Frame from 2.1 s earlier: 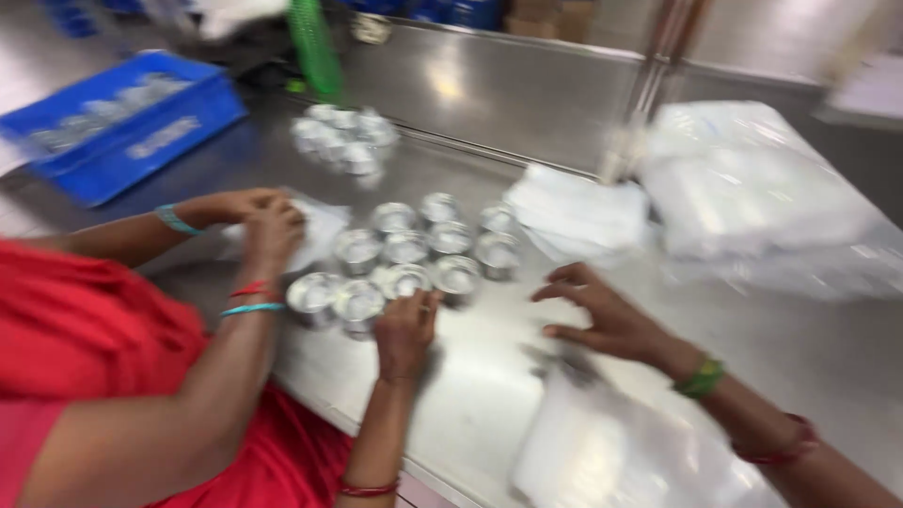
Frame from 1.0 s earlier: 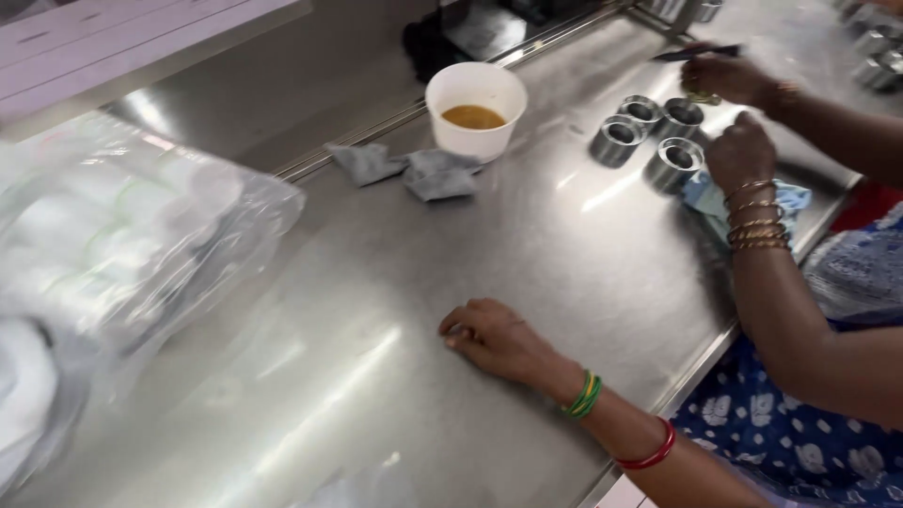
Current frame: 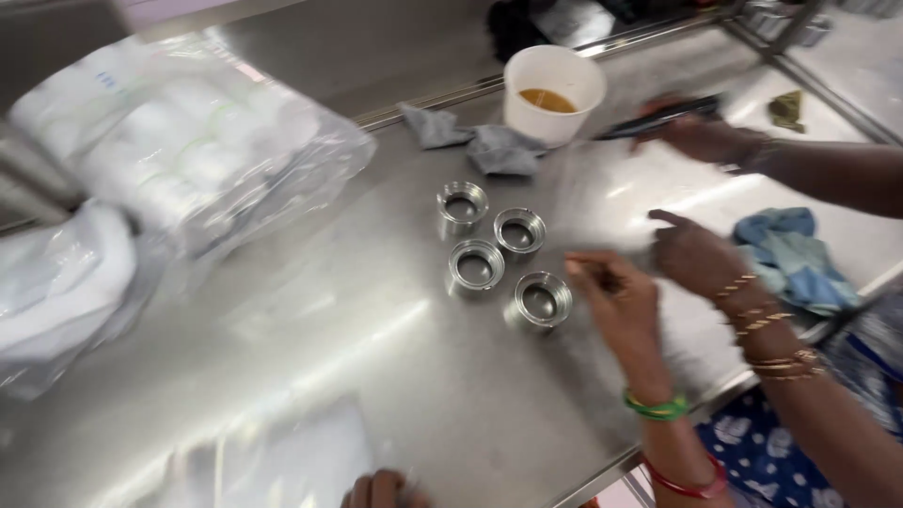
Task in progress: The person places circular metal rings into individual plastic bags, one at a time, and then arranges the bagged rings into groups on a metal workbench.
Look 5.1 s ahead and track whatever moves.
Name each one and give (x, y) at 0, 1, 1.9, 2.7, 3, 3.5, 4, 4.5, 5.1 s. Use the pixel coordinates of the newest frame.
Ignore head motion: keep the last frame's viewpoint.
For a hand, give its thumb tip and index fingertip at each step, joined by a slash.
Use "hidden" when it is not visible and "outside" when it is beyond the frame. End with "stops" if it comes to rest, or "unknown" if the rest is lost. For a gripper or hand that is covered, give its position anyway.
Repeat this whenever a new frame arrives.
metal ring: (540, 302) (425, 432) (363, 448) (398, 413) (407, 397) (308, 351) stops
metal ring: (476, 268) (476, 268) (476, 268) (476, 268) (476, 268) (430, 311) (446, 356) (431, 421) (427, 434)
clear plastic bag: hidden (375, 459) (381, 429) (395, 421) (406, 404) (308, 351) stops
right hand: (566, 272)/(570, 255) (429, 468)/(399, 384) (408, 437)/(398, 419) (398, 434)/(398, 358) (385, 374)/(397, 344) (416, 358)/(401, 302) (434, 404)/(414, 339) (409, 445)/(401, 394) (410, 459)/(406, 413)

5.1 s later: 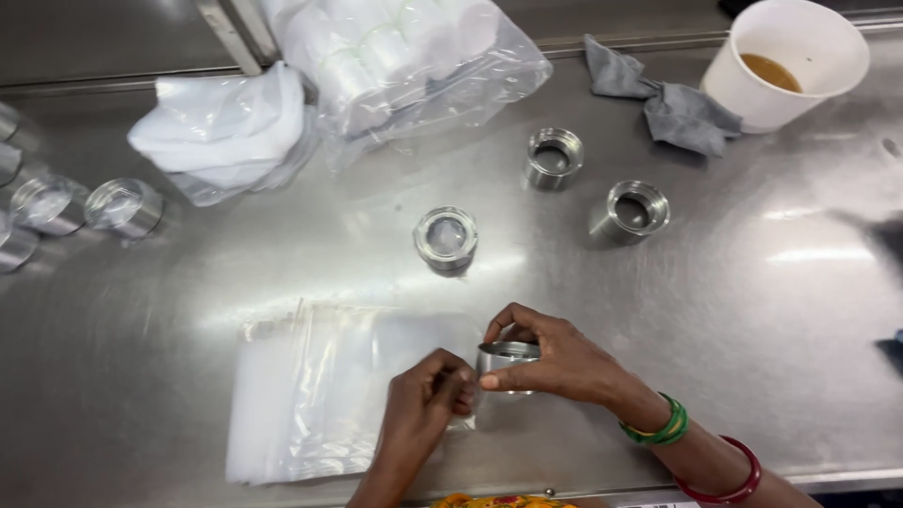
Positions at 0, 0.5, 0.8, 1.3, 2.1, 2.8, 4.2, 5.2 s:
metal ring: (508, 367) (485, 367) (510, 357) (507, 327) (502, 201) (453, 209) stops
metal ring: (553, 157) (553, 157) (553, 157) (553, 157) (553, 157) (526, 337) (498, 342) (533, 274)
clear plastic bag: (430, 353) (475, 373) (497, 375) (510, 336) (502, 201) (453, 209) stops
clear plastic bag: hidden hidden hidden hidden (418, 353) (446, 363) (523, 359) (535, 273)
left hand: (468, 372)/(472, 380) (472, 340)/(463, 355) (498, 379)/(489, 347) (501, 355)/(485, 324) (455, 403)/(461, 378) (493, 382)/(487, 390) (493, 368)/(478, 333) (468, 428)/(464, 389)
right hand: (487, 380)/(492, 342) (468, 398)/(468, 321) (500, 367)/(499, 332) (540, 367)/(516, 354) (502, 168)/(505, 167) (507, 362)/(494, 304) (516, 360)/(518, 358) (530, 229)/(539, 233)

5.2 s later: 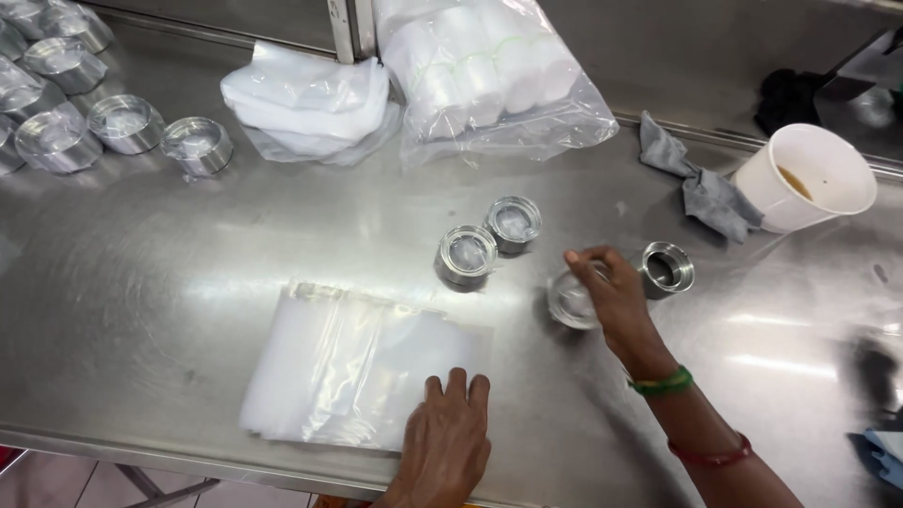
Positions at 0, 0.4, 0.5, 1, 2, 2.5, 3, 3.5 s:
metal ring: (576, 299) (529, 279) (529, 279) (529, 279) (529, 279) (529, 279) (529, 279) (494, 259)
metal ring: (665, 270) (646, 266) (634, 292) (551, 399) (528, 369) (562, 366) (628, 311) (550, 227)
clear plastic bag: (576, 299) (529, 279) (529, 279) (529, 279) (529, 279) (529, 279) (529, 279) (494, 259)
clear plastic bag: (435, 360) (470, 358) (474, 354) (475, 349) (532, 399) (553, 370) (626, 311) (548, 227)
left hand: (468, 434)/(471, 395) (487, 414)/(479, 415) (500, 419)/(483, 418) (499, 389)/(501, 394) (506, 389)/(496, 354) (563, 410)/(539, 400) (494, 372)/(483, 350) (550, 303)/(566, 257)
right hand: (571, 261)/(574, 268) (606, 277)/(632, 245) (596, 309)/(620, 266) (533, 417)/(531, 336) (537, 391)/(535, 396) (528, 396)/(547, 343) (628, 274)/(631, 271) (641, 297)/(634, 292)

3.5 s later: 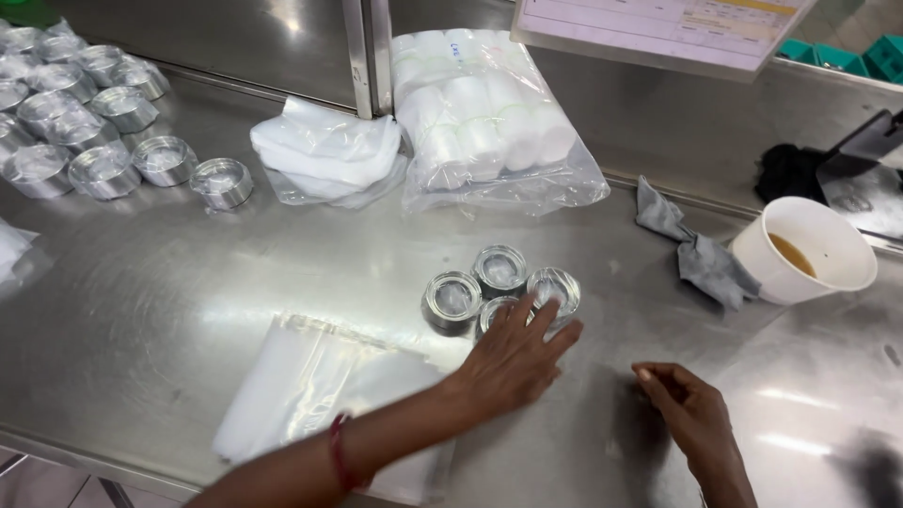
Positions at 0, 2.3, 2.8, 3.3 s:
metal ring: (451, 301) (74, 229) hidden hidden
metal ring: (499, 271) (155, 209) hidden hidden
metal ring: (499, 319) (133, 190) stops
metal ring: (553, 294) (209, 193) stops
clear plastic bag: (451, 301) (81, 232) hidden hidden
clear plastic bag: (499, 271) (161, 213) hidden hidden
left hand: (552, 367)/(568, 324) (186, 224)/(169, 208) (195, 251)/(198, 244) (420, 266)/(423, 252)

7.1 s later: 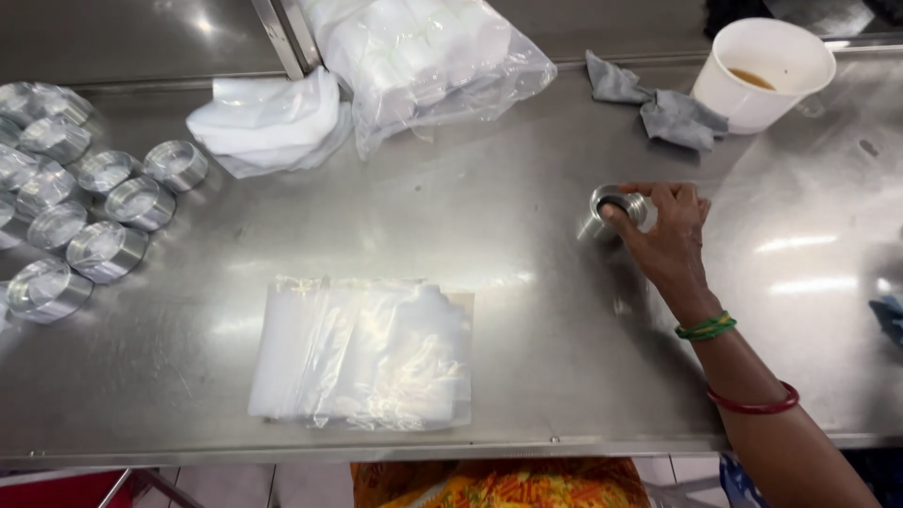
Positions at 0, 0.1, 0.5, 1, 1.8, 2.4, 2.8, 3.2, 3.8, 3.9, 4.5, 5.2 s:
metal ring: (615, 212) (609, 221) (549, 259) (531, 323) (515, 314) (521, 311) (517, 288) (520, 288) (465, 222) stops
metal ring: hidden hidden hidden (631, 221) (631, 221) (631, 221) (631, 221) (631, 221) (631, 221) (611, 225) (569, 273) (571, 288)
clear plastic bag: (412, 358) (412, 358) (427, 338) (453, 325) (501, 332) (536, 306) (526, 304) (520, 292) (465, 222) stops
clear plastic bag: hidden hidden hidden hidden hidden hidden hidden hidden (455, 368) (458, 369) (449, 368) (468, 347)
right hand: (604, 218)/(622, 199) (588, 232)/(620, 190) (529, 294)/(534, 226) (524, 351)/(503, 300) (489, 358)/(494, 286) (528, 329)/(525, 304) (545, 316)/(520, 323) (509, 314)/(529, 266) (543, 216)/(559, 178) (565, 246)/(583, 194) (530, 325)/(535, 259) (551, 316)/(551, 255)

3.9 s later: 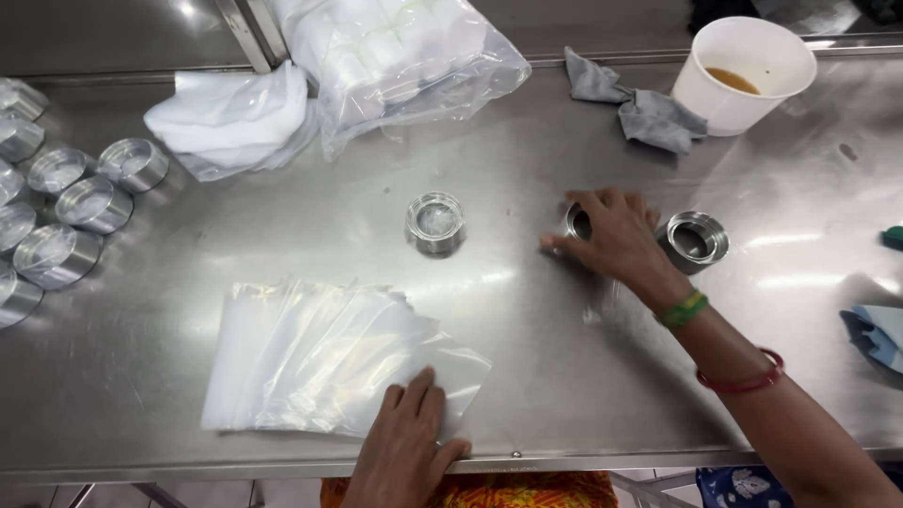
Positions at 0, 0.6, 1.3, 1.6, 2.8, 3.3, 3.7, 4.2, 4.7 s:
metal ring: (584, 224) (538, 274) (540, 289) (495, 352) (481, 328) (543, 305) (491, 239) stops
metal ring: hidden hidden (686, 316) (686, 316) (686, 316) (686, 316) (686, 316) (593, 356) (486, 352)
clear plastic bag: (430, 370) (421, 369) (438, 348) (442, 356) (482, 332) (544, 305) (491, 239) stops
clear plastic bag: hidden hidden hidden hidden hidden (372, 344) (419, 318) (458, 339) (446, 348)
left hand: (463, 448)/(439, 396) (427, 447)/(425, 394) (491, 372)/(473, 375) (455, 362)/(450, 376) (504, 346)/(470, 333) (429, 436)/(417, 385) (435, 387)/(439, 377) (496, 371)/(486, 378) (469, 355)/(457, 363)
right hand: (541, 244)/(561, 192) (504, 324)/(509, 258) (523, 317)/(526, 254) (481, 342)/(488, 310) (490, 372)/(498, 328) (523, 273)/(536, 262) (601, 236)/(616, 220) (568, 386)/(584, 303) (489, 347)/(502, 310)

